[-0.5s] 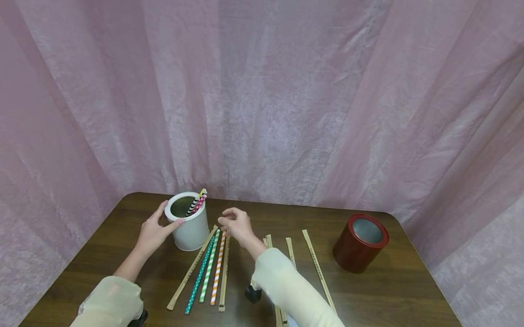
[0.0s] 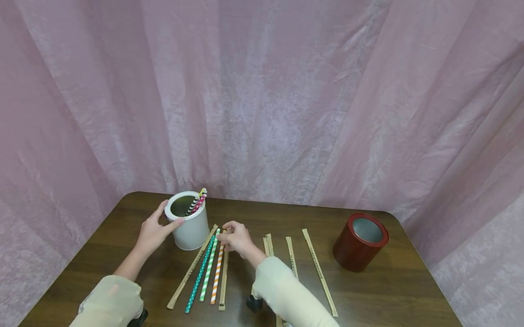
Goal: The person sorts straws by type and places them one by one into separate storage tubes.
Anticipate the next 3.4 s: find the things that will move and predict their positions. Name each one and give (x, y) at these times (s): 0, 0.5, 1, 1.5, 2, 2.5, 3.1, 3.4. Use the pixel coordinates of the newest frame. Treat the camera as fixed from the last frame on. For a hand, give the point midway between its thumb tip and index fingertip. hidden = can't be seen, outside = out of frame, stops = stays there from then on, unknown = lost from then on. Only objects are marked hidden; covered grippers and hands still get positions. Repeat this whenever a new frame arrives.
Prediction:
orange and white striped straw: (219, 267) (217, 266) (216, 265) (218, 266) (231, 265) (232, 267) (232, 260) (231, 250)
brown paper-wrapped straw: (225, 267) (225, 267) (232, 269) (234, 273) (241, 275) stops
right hand: (217, 231) (216, 245) (216, 250) (217, 251) (225, 252) (227, 253) (227, 247) (228, 240)

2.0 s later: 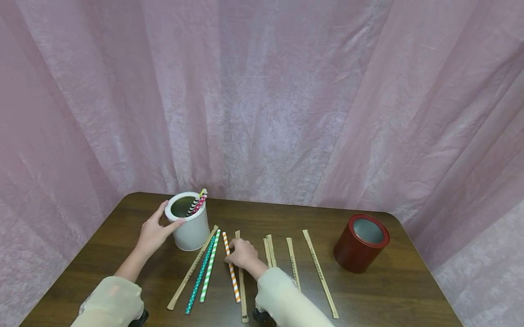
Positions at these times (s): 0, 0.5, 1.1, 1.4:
orange and white striped straw: (231, 266) (232, 268) (232, 261) (231, 251)
right hand: (225, 253) (227, 253) (227, 248) (228, 241)

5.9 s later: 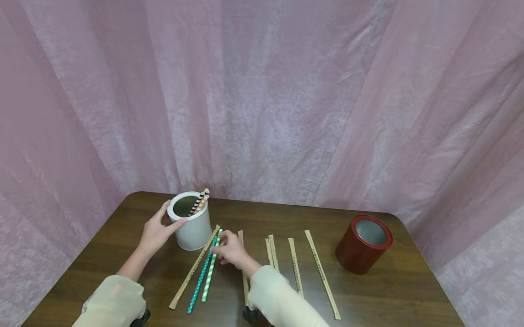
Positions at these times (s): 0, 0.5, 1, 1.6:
green and white striped straw: (212, 265) (212, 265) (218, 265) (227, 271)
right hand: (212, 242) (212, 249) (215, 254) (221, 260)

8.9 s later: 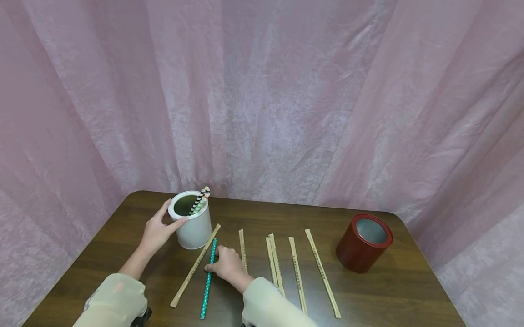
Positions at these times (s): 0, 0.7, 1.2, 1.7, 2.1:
teal polka-dot straw: (209, 277) (224, 277) (225, 272) (225, 253) (224, 229)
right hand: (209, 262) (217, 263) (220, 256) (224, 239) (225, 218)

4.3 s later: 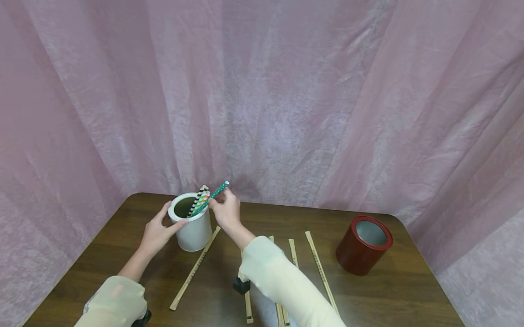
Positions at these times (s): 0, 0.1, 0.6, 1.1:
teal polka-dot straw: hidden (209, 200) (197, 209) (197, 209)

